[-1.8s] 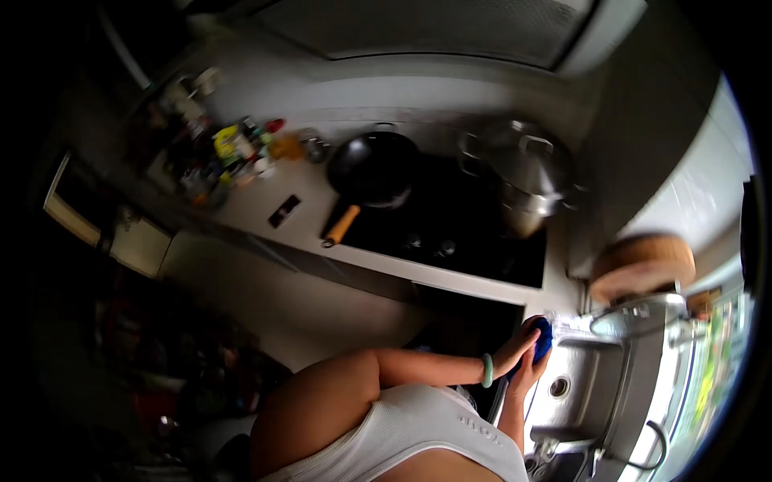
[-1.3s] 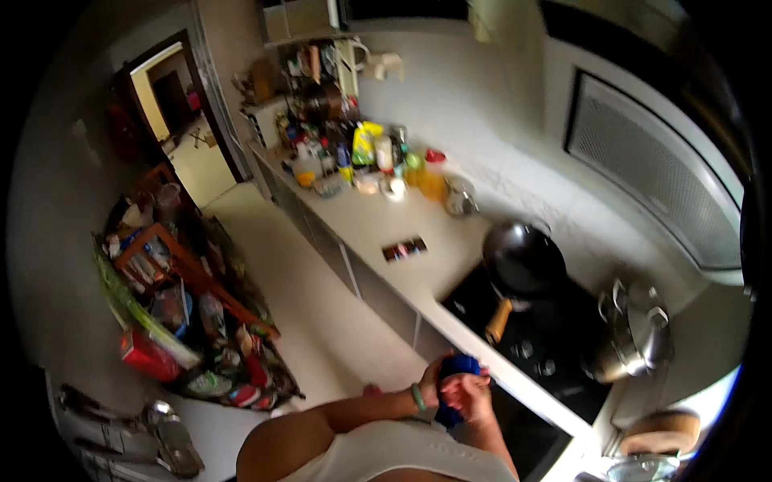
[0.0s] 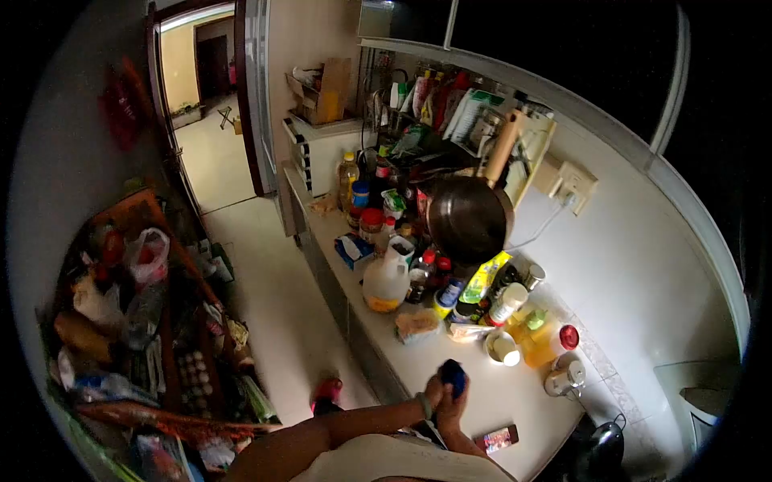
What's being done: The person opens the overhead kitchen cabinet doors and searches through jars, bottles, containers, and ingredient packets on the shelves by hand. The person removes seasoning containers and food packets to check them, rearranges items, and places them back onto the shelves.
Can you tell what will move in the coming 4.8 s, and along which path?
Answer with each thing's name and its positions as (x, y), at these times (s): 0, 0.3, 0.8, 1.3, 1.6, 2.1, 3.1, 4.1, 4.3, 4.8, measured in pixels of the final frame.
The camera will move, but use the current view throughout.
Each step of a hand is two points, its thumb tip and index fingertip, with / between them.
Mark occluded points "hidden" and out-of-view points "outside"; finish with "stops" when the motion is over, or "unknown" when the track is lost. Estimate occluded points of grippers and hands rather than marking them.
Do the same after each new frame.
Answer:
blue cloth: (452, 376) (458, 349) (454, 380) stops
dark glass cabinet door: (567, 60) (567, 60) (567, 60) (567, 60) (567, 60) (568, 71) outside outside stops
left hand: (447, 368)/(458, 365) (450, 356)/(457, 364) (444, 269)/(457, 259) (583, 171)/(606, 125) (605, 199)/(619, 146) (616, 194)/(621, 150) (383, 136)/(364, 82) (260, 67)/(248, 51) (257, 76)/(262, 76) (265, 74)/(255, 58)
right hand: (447, 382)/(458, 370) (453, 358)/(469, 351) (515, 326)/(524, 319) (647, 227)/(658, 192) (661, 236)/(674, 192) (660, 241)/(667, 189) (652, 232)/(671, 185) (657, 203)/(669, 192) (660, 195)/(667, 188) (687, 296)/(718, 289)

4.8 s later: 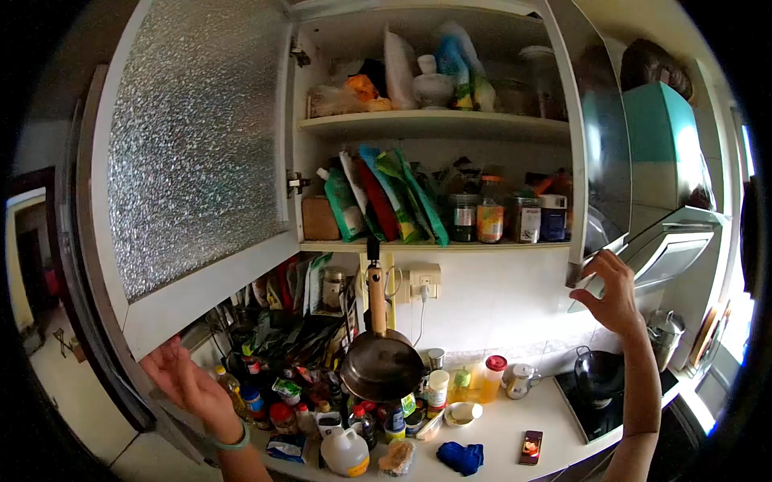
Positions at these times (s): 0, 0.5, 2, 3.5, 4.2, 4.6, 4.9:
dark glass cabinet door: (195, 151) (213, 155) stops
dark glass cabinet door: (597, 139) (668, 168) (678, 179) stops
clear jar with white label: (527, 221) (527, 221) (527, 221) (533, 212) (592, 292) (592, 304) (594, 309)
left hand: (173, 352)/(145, 330) (343, 375)/(319, 359) (502, 379)/(502, 359) (549, 228)/(538, 200) (582, 293)/(579, 256) (562, 238)/(546, 205) (567, 230)/(540, 194)
right hand: (574, 294)/(588, 277) (676, 314)/(690, 293) (650, 357)/(653, 348) (568, 254)/(576, 217) (583, 316)/(614, 275) (583, 325)/(616, 277) (585, 331)/(619, 284)

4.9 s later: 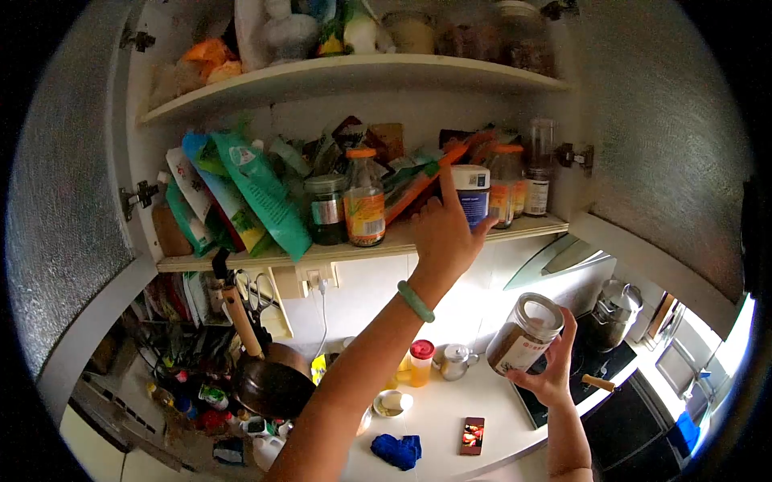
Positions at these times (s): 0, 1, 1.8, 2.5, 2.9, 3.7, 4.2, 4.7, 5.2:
clear jar with white label: (525, 335) (540, 406) (491, 442) (529, 418) (522, 409) (455, 412) (449, 417) stops
blue jar with white lid: (470, 196) (482, 331) (461, 412) (504, 391) (461, 402) (420, 416) (426, 420) stops
left hand: (489, 221)/(444, 170) (496, 361)/(443, 312) (458, 448)/(447, 391) (499, 426)/(489, 368) (461, 436)/(458, 394) (424, 421)/(409, 411) (423, 414)/(408, 398) (331, 203)/(324, 158) (347, 209)/(333, 171)
right hand: (506, 373)/(564, 305) (541, 439)/(537, 377) (492, 474)/(484, 407) (532, 449)/(511, 396) (533, 432)/(507, 386) (447, 425)/(462, 404) (460, 407)/(471, 387) (374, 221)/(399, 187) (353, 227)/(385, 218)

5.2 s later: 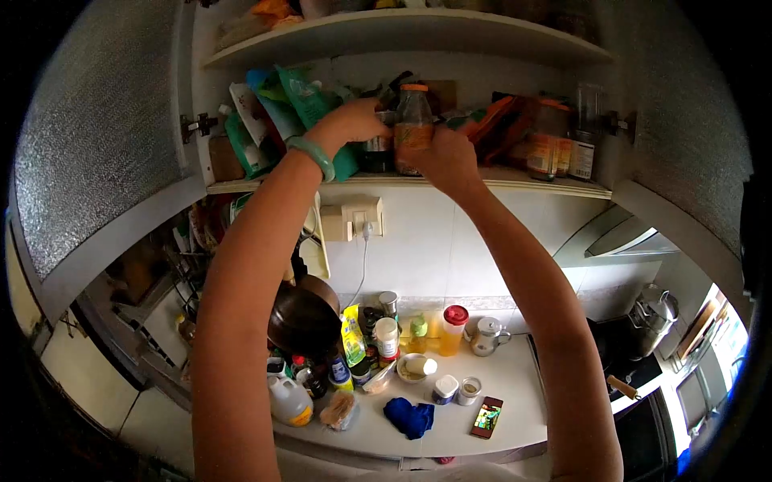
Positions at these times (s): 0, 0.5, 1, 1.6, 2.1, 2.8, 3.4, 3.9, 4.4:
glass bottle with orange cap: (413, 129) (498, 133) stops
glass jar with silver label: (378, 142) (376, 122) (349, 80) (469, 147) stops
teal food pouch: (314, 108) (314, 108) (314, 108) (314, 108) (314, 108) (314, 108) (344, 104) (331, 105) (334, 102)
green food pouch: (280, 92) (280, 92) (280, 92) (280, 92) (280, 92) (280, 92) (315, 116) (311, 114) (318, 112)
blue and white food pouch: (275, 111) (275, 111) (275, 111) (275, 111) (275, 111) (275, 111) (292, 111) (289, 108) (267, 105)
left hand: (395, 138)/(385, 108) (389, 115)/(369, 90) (365, 69)/(326, 41) (484, 140)/(451, 102) (489, 145)/(446, 98) (293, 144)/(264, 132) (306, 151)/(282, 135) (311, 152)/(288, 125) (277, 144)/(257, 117)
right hand: (399, 154)/(431, 153) (488, 154)/(513, 149) (490, 155)/(519, 155) (491, 152)/(513, 136) (494, 158)/(509, 156) (383, 157)/(401, 119) (356, 143)/(377, 143) (335, 152)/(364, 154) (345, 151)/(365, 142)

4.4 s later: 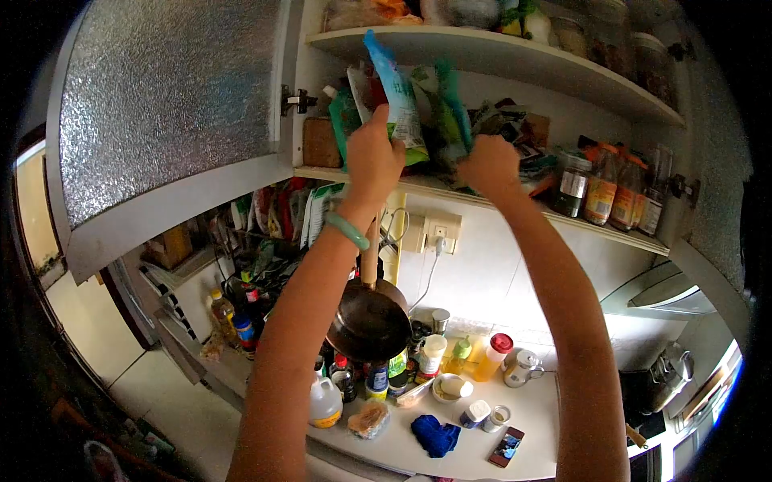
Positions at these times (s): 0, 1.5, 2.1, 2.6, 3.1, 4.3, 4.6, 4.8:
teal food pouch: (455, 114) (440, 122) (457, 145) stops
green food pouch: (437, 120) (422, 112) (423, 114) (423, 114) hidden hidden hidden hidden
blue and white food pouch: (397, 99) (406, 110) (400, 60) stops
blue and green starch bag: (510, 19) (510, 19) (510, 19) (510, 19) (510, 19) outside (511, 0) (516, 2)
left hand: (398, 142)/(382, 108) (428, 154)/(403, 130) (355, 36)/(355, 13) (362, 24)/(353, 19) (493, 20)/outside (489, 32)/outside (492, 30)/outside (492, 31)/outside
right hand: (460, 165)/(480, 162) (429, 193)/(470, 148) (511, 107)/(533, 77) (586, 89)/(593, 61) (591, 91)/(591, 66) (503, 32)/(546, 7) (520, 30)/(549, 9) (530, 30)/(558, 17)

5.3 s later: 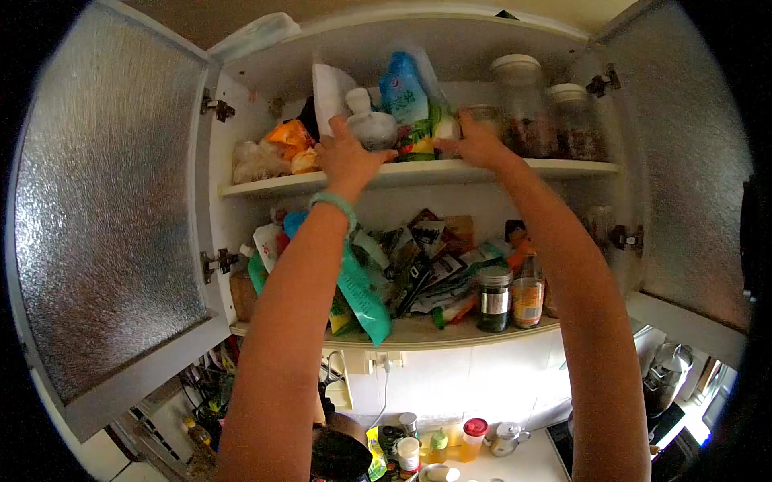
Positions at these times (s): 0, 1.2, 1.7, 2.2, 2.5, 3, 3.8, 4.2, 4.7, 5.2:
blue and green starch bag: (408, 105) (389, 80) (394, 91) stops
white dried daylily bag: (434, 87) (455, 88) (464, 87) (465, 84) (472, 82) (476, 76) (524, 82) (513, 87) (477, 84) (433, 85)
blue and green spouted pouch: (444, 128) (438, 137) (434, 132) (426, 115) (416, 100) (419, 89) (460, 101) (458, 99) (442, 109) (437, 120)
left hand: (390, 153)/(339, 121) (431, 144)/(430, 103) (435, 151)/(433, 122) (443, 137)/(445, 130) (429, 105)/(431, 105) (438, 120)/(441, 117) (475, 139)/(473, 125) (468, 142)/(486, 115) (464, 144)/(464, 117) (278, 154)/(248, 143)
right hand: (433, 144)/(462, 116) (481, 125)/(490, 125) (487, 117)/(501, 113) (491, 114)/(500, 117) (491, 114)/(499, 118) (479, 120)/(485, 115) (469, 149)/(476, 132) (475, 132)/(482, 128) (475, 151)/(480, 126) (483, 138)/(486, 113)

